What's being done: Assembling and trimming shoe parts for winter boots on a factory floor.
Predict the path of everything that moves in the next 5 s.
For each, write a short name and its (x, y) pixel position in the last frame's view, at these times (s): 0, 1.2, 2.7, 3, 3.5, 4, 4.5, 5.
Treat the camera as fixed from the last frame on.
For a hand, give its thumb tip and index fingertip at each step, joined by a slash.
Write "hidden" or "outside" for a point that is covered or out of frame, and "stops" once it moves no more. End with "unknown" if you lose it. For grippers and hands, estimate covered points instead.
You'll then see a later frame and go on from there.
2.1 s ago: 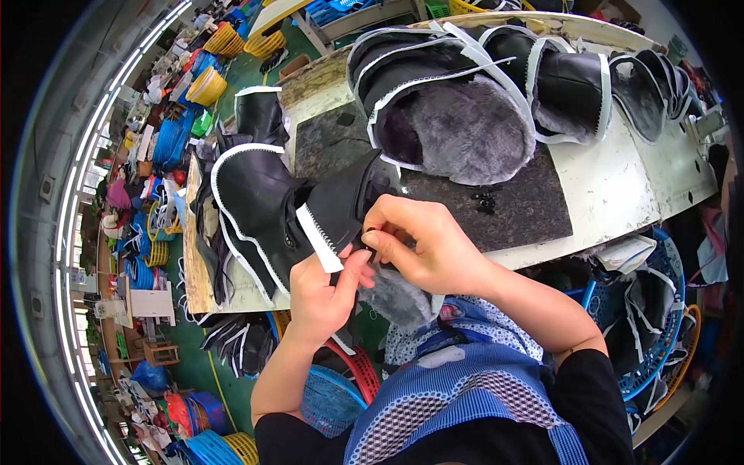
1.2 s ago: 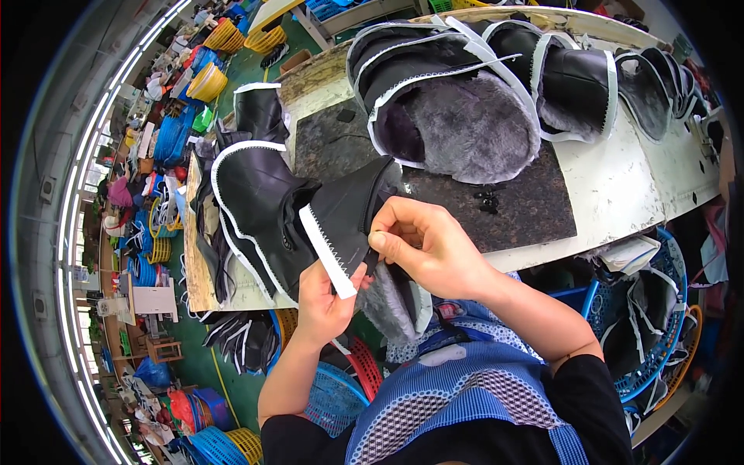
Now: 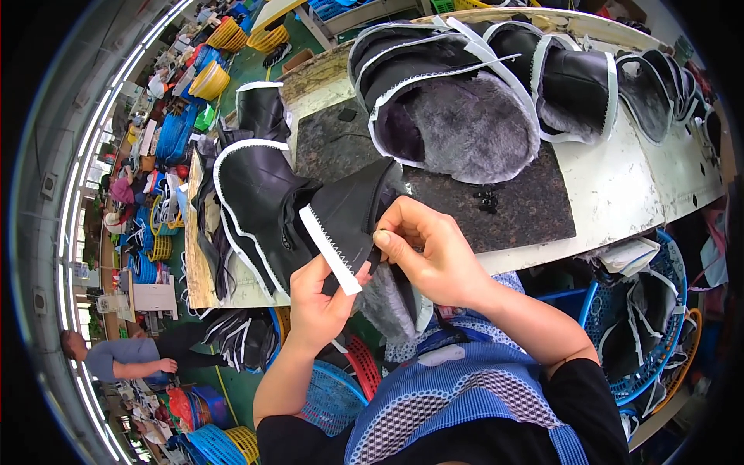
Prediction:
black fur-lined boot upper with white trim: (356, 227) (380, 260) (352, 289) (354, 285) (361, 289) (359, 276) (341, 273) (342, 271)
left hand: (363, 269)/(360, 257) (418, 291)/(422, 291) (340, 330)/(363, 280) (346, 334)/(365, 287) (388, 335)/(384, 306) (380, 328)/(387, 317) (359, 329)/(363, 323) (357, 329)/(367, 325)
right hand: (380, 241)/(389, 242) (424, 278)/(415, 274) (364, 251)/(382, 231) (379, 229)/(381, 219) (398, 241)/(402, 231) (391, 300)/(393, 292) (372, 297)/(381, 296) (373, 309)/(382, 308)

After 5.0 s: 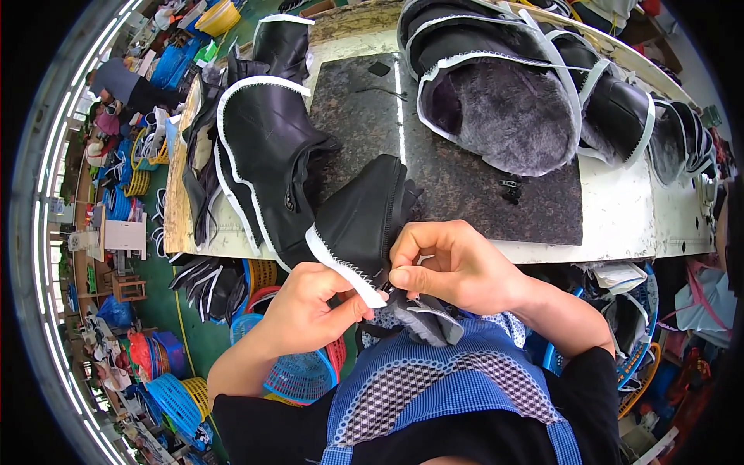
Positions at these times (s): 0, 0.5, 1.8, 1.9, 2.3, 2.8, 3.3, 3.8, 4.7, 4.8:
black fur-lined boot upper with white trim: (370, 232) (374, 233) (518, 219) (533, 192) (527, 115) (602, 135) (615, 171) stops
nested stack of black boot uppers: (489, 78) (489, 78) (489, 78) (489, 78) (461, 47) (545, 57) (567, 73) stops
black fur-lined boot upper with white trim: (270, 174) (270, 174) (270, 174) (270, 174) (270, 174) (270, 174) (270, 174) (270, 174) (355, 157) (356, 154)
left hand: (368, 299)/(380, 296) (371, 302)/(380, 298) (476, 379)/(506, 362) (462, 278)/(484, 253) (381, 32)/(374, 30) (500, 25)/(484, 14) (513, 59)/(490, 32) (217, 219)/(200, 207) (378, 208)/(366, 194) (369, 217)/(362, 205)
right hand: (396, 280)/(403, 280) (402, 261)/(411, 261) (571, 218)/(560, 165) (579, 175)/(564, 130) (547, 87)/(545, 21) (620, 111)/(624, 82) (638, 168)/(666, 143) (495, 203)/(502, 155) (491, 145)/(493, 137) (488, 137)/(492, 130)

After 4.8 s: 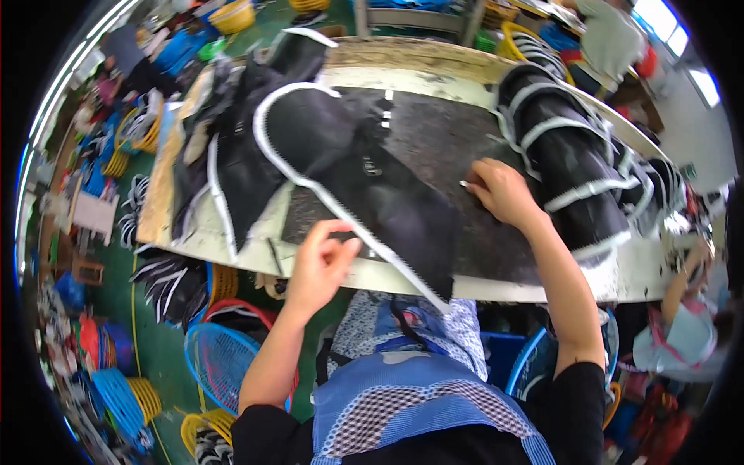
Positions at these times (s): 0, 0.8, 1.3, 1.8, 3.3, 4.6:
black fur-lined boot upper with white trim: (360, 180) (389, 184) (380, 183) (386, 176) (383, 165) (388, 174)
small black zipper slider: (464, 184) (451, 268) (516, 275) (465, 259) (459, 256) (459, 270)
left hand: (358, 243)/(352, 230) (440, 264)/(451, 278) (423, 283)/(428, 271) (421, 278)/(420, 271) (449, 258)/(453, 247) (454, 282)/(456, 284)
right hand: (474, 185)/(479, 179) (456, 285)/(458, 267) (523, 269)/(518, 271) (471, 253)/(469, 258) (464, 258)/(471, 253) (464, 274)/(467, 270)

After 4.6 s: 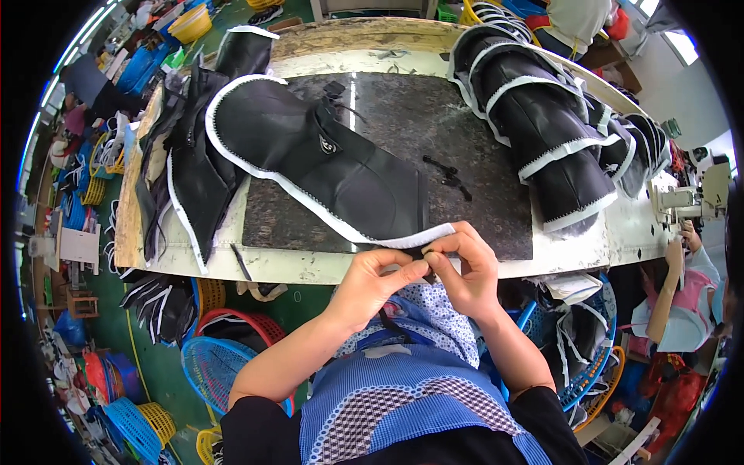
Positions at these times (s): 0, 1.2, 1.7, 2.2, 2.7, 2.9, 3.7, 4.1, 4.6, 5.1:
black fur-lined boot upper with white trim: (320, 163) (222, 165) (298, 117) (323, 177) (317, 181) (315, 180) (321, 199) (306, 211) stops
left hand: (421, 267)/(425, 270) outside (327, 126)/(323, 132) (366, 181)/(378, 172) (356, 192)/(367, 185) (358, 193)/(369, 185) (320, 224)/(322, 224) (312, 263)/(319, 254) (304, 251)/(307, 241) (297, 251)/(299, 241)
right hand: (432, 257)/(434, 253) (285, 213)/(290, 170) (382, 157)/(372, 144) (385, 194)/(385, 194) (383, 200)/(380, 207) (390, 196)/(391, 197) (378, 204)/(359, 208) (332, 216)/(317, 218) (322, 226)/(312, 234) (314, 226)/(302, 235)

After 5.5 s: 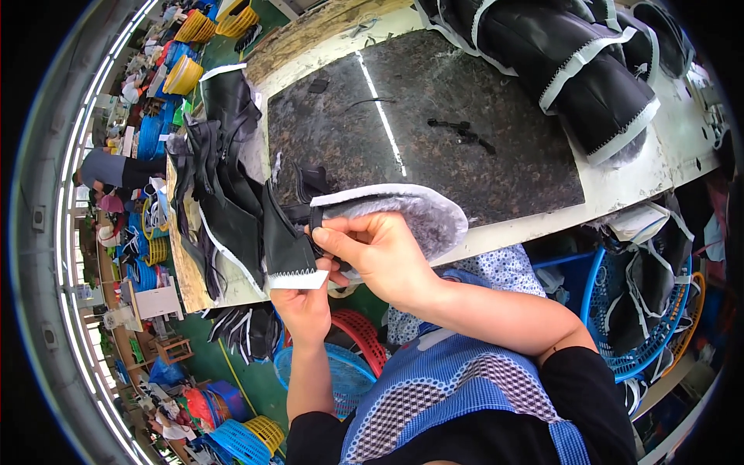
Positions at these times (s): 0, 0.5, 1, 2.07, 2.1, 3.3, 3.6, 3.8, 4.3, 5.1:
black fur-lined boot upper with white trim: (308, 227) (311, 229) (318, 221) (324, 220) (325, 220) (329, 221) (334, 226) (333, 229) (324, 223) (319, 212)
left hand: (322, 258)/(326, 258) (319, 262)/(318, 256) (329, 246)/(327, 237) (330, 261)/(331, 256) (331, 262)/(332, 258) (344, 269)/(351, 263) (346, 273)/(354, 264) (342, 274)/(354, 262) (306, 249)/(322, 228) (336, 253)/(326, 231)
right hand: (320, 234)/(309, 241) (336, 250)/(331, 244) (344, 240)/(336, 231) (340, 237)/(352, 238) (341, 238)/(352, 240) (346, 243)/(362, 245) (354, 226)/(368, 230) (354, 227)/(370, 231) (336, 218)/(352, 226) (329, 207)/(345, 214)

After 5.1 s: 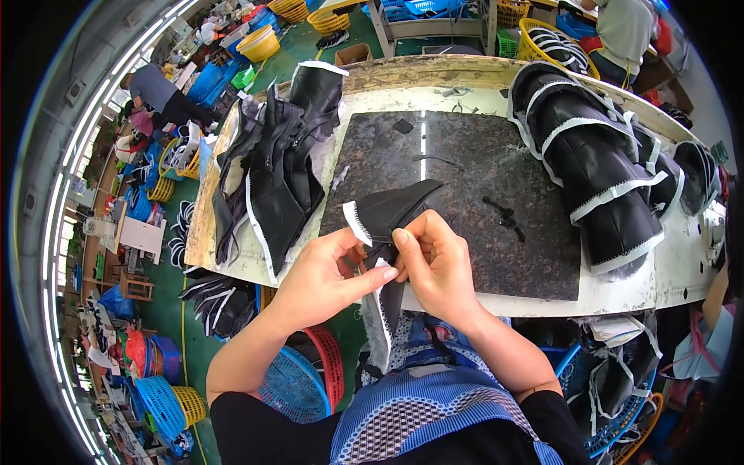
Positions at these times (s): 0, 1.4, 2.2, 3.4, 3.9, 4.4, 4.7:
black fur-lined boot upper with white trim: (386, 235) (371, 300) (364, 289) (377, 280) (358, 279) stops
left hand: (388, 273)/(382, 252) (381, 332)/(370, 283) (363, 339)/(370, 316) (374, 329)/(379, 327) (354, 328)/(358, 332) stops
right hand: (397, 235)/(405, 245) (391, 288)/(406, 263) (396, 292)/(398, 284) (397, 305)/(404, 302) (378, 304)/(382, 312) stops

